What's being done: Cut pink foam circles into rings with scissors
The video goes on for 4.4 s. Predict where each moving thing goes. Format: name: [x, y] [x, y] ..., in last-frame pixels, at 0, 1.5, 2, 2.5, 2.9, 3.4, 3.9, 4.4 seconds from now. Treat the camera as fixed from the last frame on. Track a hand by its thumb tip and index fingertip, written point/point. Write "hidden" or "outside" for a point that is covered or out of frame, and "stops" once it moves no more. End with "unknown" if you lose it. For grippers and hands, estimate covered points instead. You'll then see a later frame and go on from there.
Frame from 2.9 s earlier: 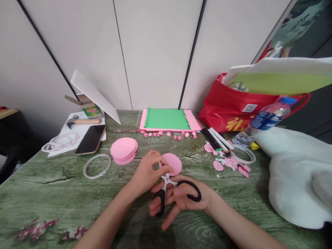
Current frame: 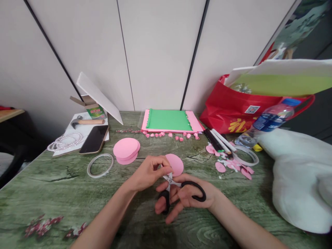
black-handled scissors: [171, 182] [179, 168] [177, 168] [177, 168] [177, 167] [176, 168] [184, 171] [182, 175]
left hand: [174, 170]/[172, 176] [177, 168]/[173, 185] [175, 165]/[172, 179] [175, 167]/[175, 180] [173, 169]/[172, 173] [172, 165]/[168, 179] [158, 152]/[156, 144] [173, 165]/[169, 142]
right hand: [177, 183]/[162, 192] [189, 170]/[173, 151] [186, 173]/[170, 156] [190, 174]/[170, 156] [190, 175]/[171, 156] [190, 177]/[170, 156] [182, 178]/[167, 166] [183, 185]/[166, 177]

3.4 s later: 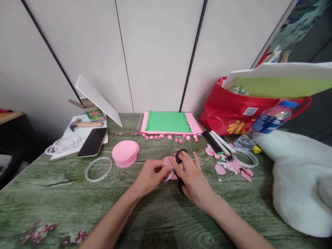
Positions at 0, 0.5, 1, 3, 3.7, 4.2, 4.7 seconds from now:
black-handled scissors: [176, 171] [184, 174] [181, 178] [226, 130] [201, 158] [186, 159] [176, 169]
pink foam circle: [170, 167] [170, 167] [170, 167] [170, 167] [173, 163] [163, 155] [150, 151]
left hand: [172, 168]/[168, 182] [157, 155]/[155, 147] [173, 169]/[169, 145] [217, 222]/[232, 214] [174, 167]/[169, 164] [171, 160]/[169, 164] [159, 153]/[160, 161]
right hand: [190, 180]/[169, 159] [182, 182]/[166, 170] [183, 190]/[166, 181] [214, 126]/[211, 124] [191, 164]/[191, 157] [175, 162]/[177, 157] [169, 181]/[164, 170]

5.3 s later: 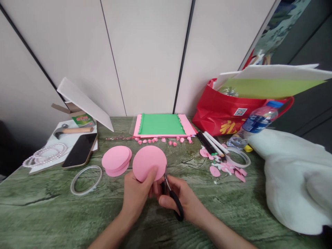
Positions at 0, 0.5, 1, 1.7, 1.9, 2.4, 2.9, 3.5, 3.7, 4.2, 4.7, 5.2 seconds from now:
black-handled scissors: [169, 188] [187, 171] [192, 164] [186, 170] [170, 185] [169, 188] [170, 187] stops
pink foam circle: [149, 164] [146, 161] [156, 169] [156, 166] [145, 160] [150, 165] stops
left hand: [158, 168]/[157, 189] [157, 166]/[158, 178] [164, 172]/[165, 179] [163, 170]/[165, 183] [154, 164]/[159, 175] [161, 170]/[161, 186] [162, 172]/[162, 187] [162, 172]/[163, 188] [162, 172]/[163, 188] [163, 172]/[162, 190] stops
right hand: [160, 201]/[161, 196] [167, 175]/[172, 171] [177, 166]/[183, 162] [171, 172]/[173, 167] [162, 196]/[159, 185] [160, 201]/[163, 187] [161, 201]/[167, 192] [160, 198]/[167, 193] [161, 198]/[167, 193] [161, 201]/[164, 190] [161, 199]/[164, 185] [160, 198]/[164, 187]

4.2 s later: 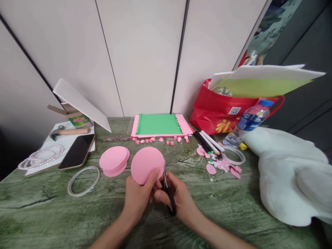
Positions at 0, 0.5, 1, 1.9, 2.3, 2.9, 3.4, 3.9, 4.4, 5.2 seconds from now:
black-handled scissors: [166, 185] [167, 184] [168, 184] [168, 182] [169, 182] [169, 181] [170, 182] stops
pink foam circle: [148, 165] [149, 165] [148, 164] [151, 164] [152, 164] [151, 162] [153, 164] stops
right hand: [157, 198]/[161, 188] [157, 197]/[161, 184] [156, 196]/[160, 185] [156, 194]/[161, 182] [157, 191]/[162, 182] [156, 190]/[162, 183] [157, 190]/[162, 179] [158, 189]/[162, 182] [156, 189]/[162, 183] [159, 188]/[163, 180]

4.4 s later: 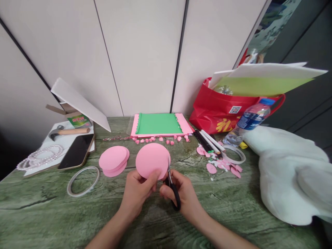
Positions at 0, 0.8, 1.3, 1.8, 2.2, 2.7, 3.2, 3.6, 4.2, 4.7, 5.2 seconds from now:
right hand: [156, 190]/[162, 183] [159, 188]/[163, 180] [160, 186]/[164, 181] [157, 191]/[162, 183] [159, 189]/[163, 180] [160, 187]/[164, 181] [158, 189]/[164, 184] [158, 188]/[165, 171] stops

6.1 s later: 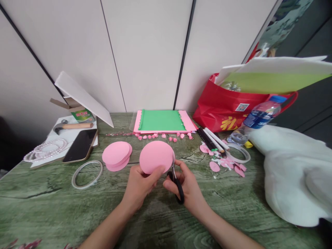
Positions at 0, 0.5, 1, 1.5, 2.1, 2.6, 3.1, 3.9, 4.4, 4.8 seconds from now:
black-handled scissors: [174, 175] [174, 176] [174, 176] [174, 176] [173, 178] [173, 175] [171, 176] stops
right hand: [161, 183]/[169, 165] [160, 181]/[168, 166] [161, 185]/[169, 165] [161, 184]/[169, 166] [159, 184]/[167, 168] [160, 184]/[167, 166] [159, 182]/[164, 169] stops

